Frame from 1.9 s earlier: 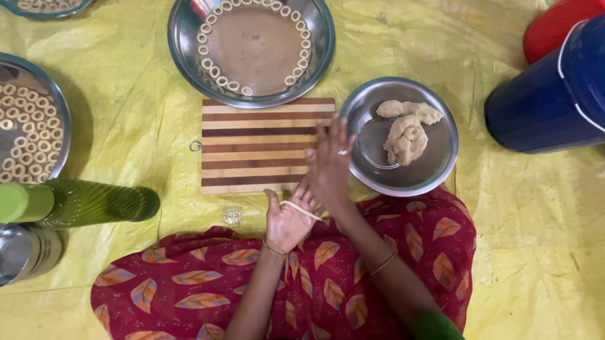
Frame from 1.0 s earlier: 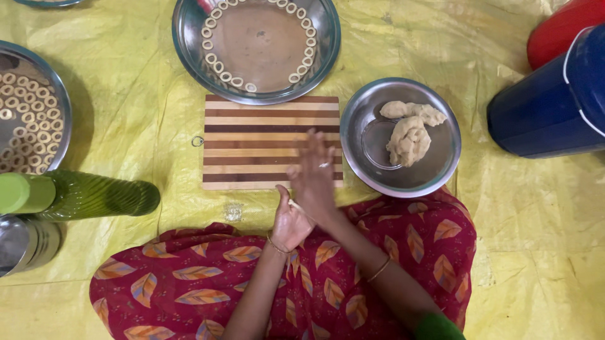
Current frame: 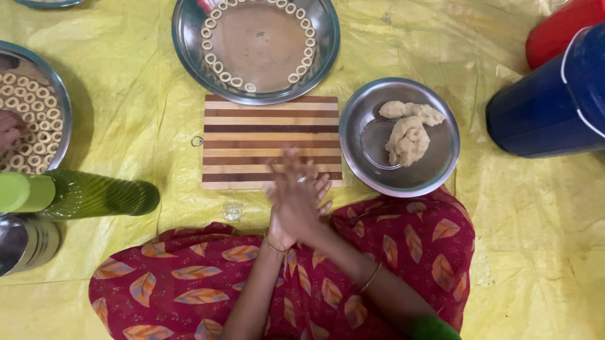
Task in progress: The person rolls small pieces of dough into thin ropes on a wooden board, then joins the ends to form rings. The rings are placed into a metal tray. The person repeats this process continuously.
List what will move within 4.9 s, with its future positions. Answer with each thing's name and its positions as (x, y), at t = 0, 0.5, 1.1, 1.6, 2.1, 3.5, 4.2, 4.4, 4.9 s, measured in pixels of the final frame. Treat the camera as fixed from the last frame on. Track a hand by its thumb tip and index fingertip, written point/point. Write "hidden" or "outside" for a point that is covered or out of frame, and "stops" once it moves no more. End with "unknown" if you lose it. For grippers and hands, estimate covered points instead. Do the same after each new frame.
thin dough rope / ring: hidden hidden (301, 236) (302, 218) (302, 199) (297, 208) (297, 196) (285, 194) (308, 196)
left hand: (279, 189)/(301, 171) (273, 185)/(315, 170) (272, 184)/(306, 165) (269, 185)/(311, 174) (269, 184)/(315, 172) (266, 184)/(299, 185) (258, 184)/(300, 165) (245, 190)/(284, 160) (285, 196)/(301, 190)
right hand: (267, 188)/(273, 160) (242, 222)/(238, 192) (254, 210)/(263, 179) (290, 171)/(295, 142) (300, 154)/(303, 126) (288, 159)/(290, 131) (320, 158)/(325, 139) (309, 191)/(307, 182) (327, 188)/(323, 184)

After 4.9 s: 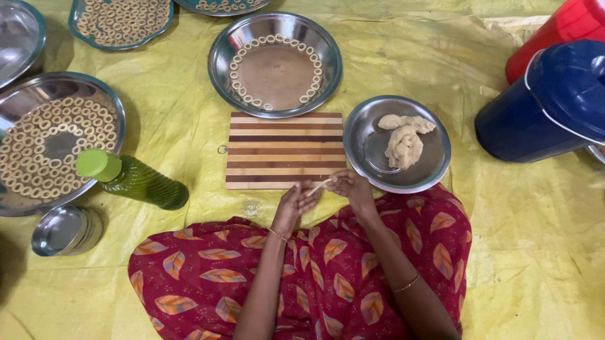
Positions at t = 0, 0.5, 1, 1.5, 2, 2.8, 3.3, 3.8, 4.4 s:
left hand: (299, 183)/(313, 183) (316, 201)/(319, 198) (311, 190)/(312, 185) (319, 191)/(318, 185) (316, 189)/(318, 183) (322, 193)/(320, 186) (323, 195)/(320, 191) (321, 197)/(319, 193) (315, 189)/(315, 186)
right hand: (335, 180)/(332, 177) (334, 181)/(331, 175) (328, 188)/(324, 181) (324, 189)/(324, 180) (324, 189)/(325, 180) (329, 189)/(328, 180) (326, 192)/(324, 186) (328, 188)/(328, 185) (379, 163)/(374, 152)

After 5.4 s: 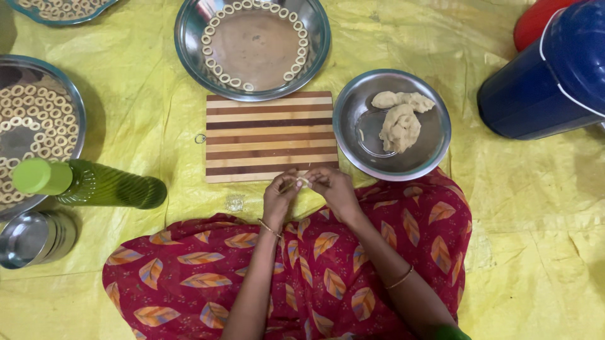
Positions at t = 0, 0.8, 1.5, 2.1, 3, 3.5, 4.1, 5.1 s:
thin dough rope / ring: (303, 180) (305, 182) (308, 183) (272, 91) (261, 86) stops
right hand: (309, 184)/(306, 176) (312, 183)/(309, 176) (313, 182)/(311, 174) (280, 92)/(278, 84) (269, 82)/(261, 80) (273, 80)/(263, 78) stops

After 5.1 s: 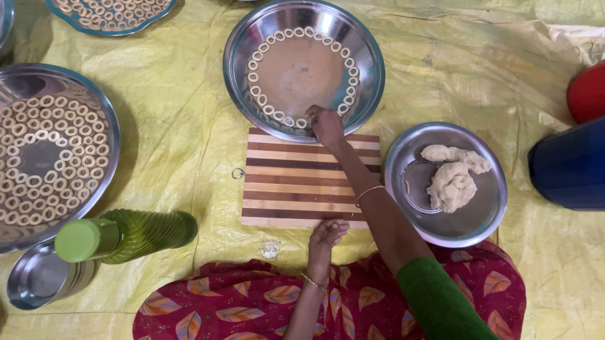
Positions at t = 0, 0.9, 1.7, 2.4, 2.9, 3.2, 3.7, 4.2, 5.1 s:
small oblong dough lump: (469, 160) (469, 160) (469, 160) (476, 163) (476, 164) (484, 167) (492, 168) (504, 171) (500, 214)
left hand: (335, 224)/(341, 220) (326, 227)/(331, 224) (321, 229)/(324, 222) (319, 228)/(321, 220) (316, 227)/(319, 219) (317, 228)/(320, 220) (317, 227)/(320, 219) (320, 227)/(323, 219) (301, 249)/(340, 225)
right hand: (316, 121)/(307, 114) (353, 200)/(350, 190) (408, 183)/(402, 176) (471, 168)/(488, 162) (478, 169)/(487, 160) (486, 167)/(489, 159) (490, 172)/(503, 163) (502, 177)/(519, 158) (314, 237)/(325, 206)

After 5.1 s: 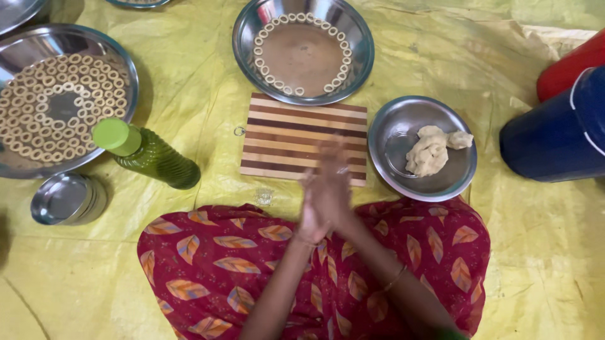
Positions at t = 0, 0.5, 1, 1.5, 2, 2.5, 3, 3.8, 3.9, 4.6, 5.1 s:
thin dough rope: hidden hidden hidden (322, 192) (322, 187) (311, 181) (325, 198) hidden hidden hidden hidden
left hand: (299, 182)/(335, 169) (288, 193)/(313, 178) (285, 199)/(307, 172) (297, 184)/(319, 168) (316, 175)/(315, 159) (313, 179)/(312, 155) (300, 172)/(342, 164) (283, 184)/(311, 168) (283, 186)/(315, 168) (299, 196)/(332, 177) (340, 256)/(384, 207)
right hand: (312, 176)/(323, 146) (291, 190)/(303, 168) (292, 167)/(310, 143) (310, 141)/(325, 120) (332, 198)/(329, 188) (424, 177)/(442, 171) (349, 162)/(359, 133) (274, 177)/(298, 146) (278, 179)/(285, 148) (298, 197)/(295, 169) (341, 271)/(366, 214)

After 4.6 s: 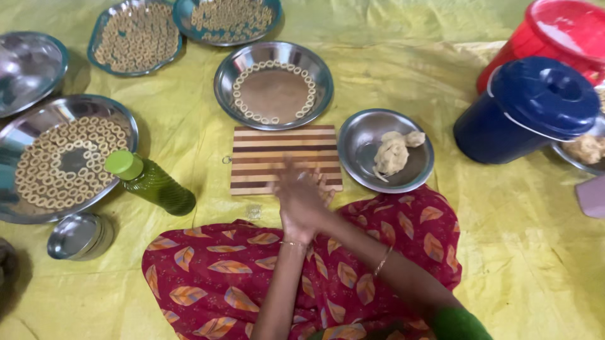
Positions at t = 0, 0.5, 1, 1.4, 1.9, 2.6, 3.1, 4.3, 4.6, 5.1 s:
thin dough rope: hidden hidden hidden hidden (329, 152) (314, 135) (315, 147) hidden hidden hidden
left hand: (279, 188)/(306, 173) (310, 213)/(341, 174) (312, 181)/(342, 152) (294, 157)/(325, 142) (290, 144)/(328, 134) (270, 126)/(282, 116) (303, 139)/(333, 139) (293, 152)/(318, 145) (297, 147)/(321, 139) (292, 151)/(320, 146)
right hand: (279, 192)/(273, 169) (307, 212)/(321, 170) (321, 177)/(323, 129) (306, 149)/(307, 116) (335, 107)/(332, 93) (333, 132)/(330, 131) (321, 133)/(317, 128) (305, 140)/(311, 119) (295, 149)/(298, 131) (306, 131)/(313, 111)

